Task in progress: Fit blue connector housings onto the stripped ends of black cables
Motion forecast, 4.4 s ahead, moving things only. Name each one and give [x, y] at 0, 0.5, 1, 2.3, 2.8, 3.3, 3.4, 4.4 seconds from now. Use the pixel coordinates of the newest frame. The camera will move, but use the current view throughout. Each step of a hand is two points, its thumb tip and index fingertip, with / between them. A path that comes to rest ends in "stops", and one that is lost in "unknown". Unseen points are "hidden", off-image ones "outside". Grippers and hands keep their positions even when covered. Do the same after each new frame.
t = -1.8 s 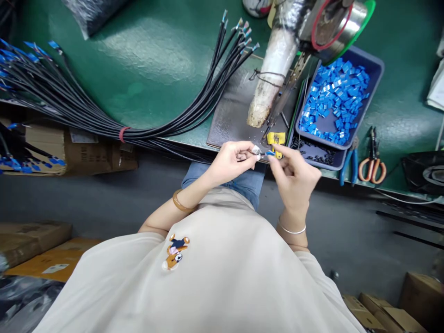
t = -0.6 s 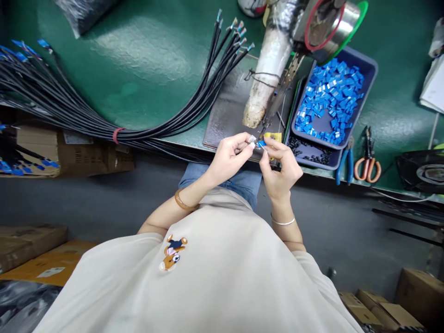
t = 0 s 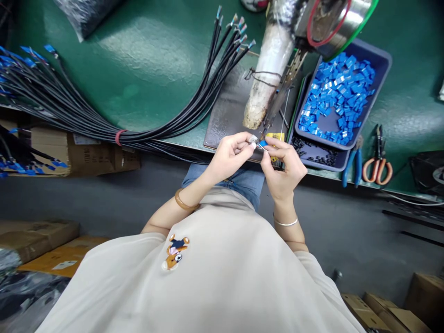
black cable: [164, 152] [164, 151] [164, 151] [156, 151] [155, 140] hidden hidden hidden
black cable: hidden hidden hidden hidden hidden [158, 142] [158, 142] [158, 152]
thin metal pick: [264, 151] [265, 150] [264, 151] hidden [314, 144] [320, 144] [320, 146] [282, 126]
left hand: [261, 145]/[254, 151] [263, 146]/[256, 149] [259, 146]/[254, 151] [221, 139]/[220, 140] [202, 105]/[202, 106] [213, 123]/[206, 125] [213, 125]/[207, 126] [258, 162]/[254, 163]

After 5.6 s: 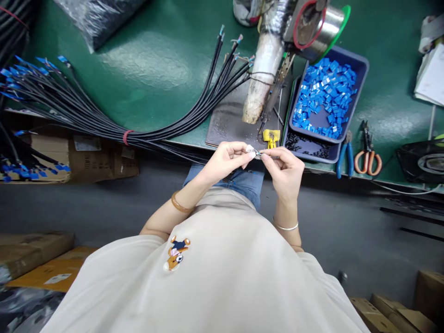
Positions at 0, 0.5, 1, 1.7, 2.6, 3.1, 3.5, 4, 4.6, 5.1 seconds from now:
thin metal pick: [280, 120] [283, 135] [284, 128] [283, 117] [283, 116] [285, 116] [274, 129] [275, 125] [277, 117] [283, 118]
left hand: [262, 158]/[254, 162] [262, 175]/[257, 178] [246, 159]/[243, 154] [257, 154]/[251, 154] [256, 159]/[254, 162] [257, 162]/[258, 164] [256, 153]/[251, 149] [261, 157]/[250, 159] [260, 169]/[251, 169] [263, 159]/[256, 160]
right hand: [263, 155]/[260, 153] [299, 149]/[293, 152] [273, 156]/[273, 157] [257, 155]/[257, 156] [262, 156]/[259, 158] [261, 158]/[261, 160] [259, 156]/[256, 157] [259, 156]/[258, 156] [255, 164]/[256, 165] [272, 156]/[269, 150]

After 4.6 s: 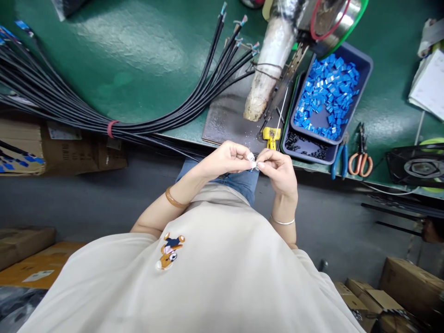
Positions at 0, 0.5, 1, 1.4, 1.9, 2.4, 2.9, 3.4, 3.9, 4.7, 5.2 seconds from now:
thin metal pick: [281, 116] [287, 118] [287, 119] [284, 113] [285, 116] [281, 117] [281, 116] [279, 120] [281, 117] [280, 118] [287, 140]
left hand: [261, 170]/[250, 169] [263, 160]/[256, 161] [260, 158]/[255, 160] [262, 154]/[255, 158] [258, 153]/[254, 158] [258, 156]/[257, 160] [257, 158]/[258, 160] [255, 163]/[251, 157] [255, 159]/[255, 158] [256, 161]/[254, 156] [257, 153]/[251, 155]
right hand: [255, 164]/[255, 165] [272, 157]/[270, 150] [268, 161]/[262, 155] [271, 155]/[270, 151] [264, 155]/[263, 152] [265, 154]/[263, 152] [263, 155]/[262, 154] [262, 158]/[262, 154] [262, 155]/[263, 153] [266, 157]/[267, 151] [281, 158]/[275, 155]

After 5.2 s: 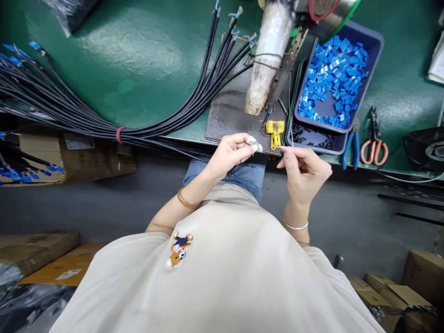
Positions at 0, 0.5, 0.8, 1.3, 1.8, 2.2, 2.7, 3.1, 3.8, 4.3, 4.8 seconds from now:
black cable: [160, 144] [159, 144] [159, 145] [160, 145] [159, 144] [159, 144] [169, 146] [156, 147] [157, 145] stops
blue connector: hidden hidden hidden hidden hidden hidden hidden hidden [296, 140] [262, 143] [261, 136]
thin metal pick: [291, 131] [286, 124] hidden hidden hidden [288, 137] [344, 85] [326, 93] [291, 107] [277, 127] [265, 144]
left hand: [260, 148]/[254, 150] [263, 156]/[251, 157] [262, 160]/[251, 159] [264, 162]/[251, 164] [264, 163]/[252, 164] [261, 170]/[255, 170] [252, 189]/[249, 195] [219, 146]/[216, 146] [260, 144]/[250, 145] [260, 148]/[254, 149] [262, 141]/[255, 146]
right hand: [286, 150]/[279, 148] [265, 153]/[261, 152] [263, 158]/[256, 154] [263, 161]/[257, 161] [263, 162]/[258, 162] [294, 157]/[291, 159] [341, 125]/[347, 129] [340, 102]/[344, 105] [302, 137]/[308, 143] [264, 151]/[263, 149] [267, 149]/[268, 153]

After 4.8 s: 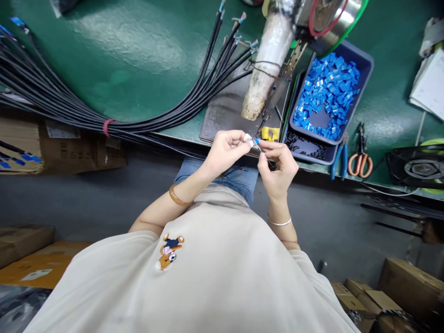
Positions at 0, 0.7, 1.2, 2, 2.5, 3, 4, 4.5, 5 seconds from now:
blue connector: [257, 142] [261, 134] [261, 133] [261, 134] [262, 134] [261, 133] [260, 136] [259, 139] [258, 143]
left hand: [257, 147]/[250, 150] [258, 139]/[250, 143] [259, 138]/[251, 142] [257, 138]/[250, 143] [257, 139]/[252, 141] [255, 138]/[251, 140] [252, 141]/[250, 142] [255, 145]/[248, 146] [253, 145]/[249, 149]

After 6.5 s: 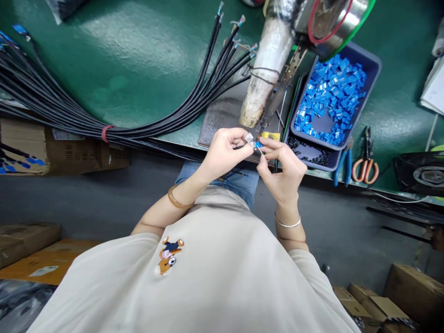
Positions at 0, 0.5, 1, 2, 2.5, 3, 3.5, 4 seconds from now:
black cable: [148, 144] [147, 145] [148, 144] [146, 154] stops
blue connector: [259, 144] [259, 142] [260, 143] [256, 161] [259, 160] stops
left hand: [252, 148]/[248, 152] [251, 145]/[249, 151] [251, 146]/[249, 153] [247, 171]/[242, 177] [250, 163]/[243, 172] [253, 165]/[246, 168] [251, 164]/[250, 163] [255, 158]/[246, 167]
right hand: [263, 158]/[263, 163] [263, 155]/[261, 159] [262, 153]/[260, 157] [295, 165]/[288, 160] [263, 159]/[264, 153] [259, 160]/[258, 165] [270, 157]/[268, 151] [261, 166]/[259, 154]

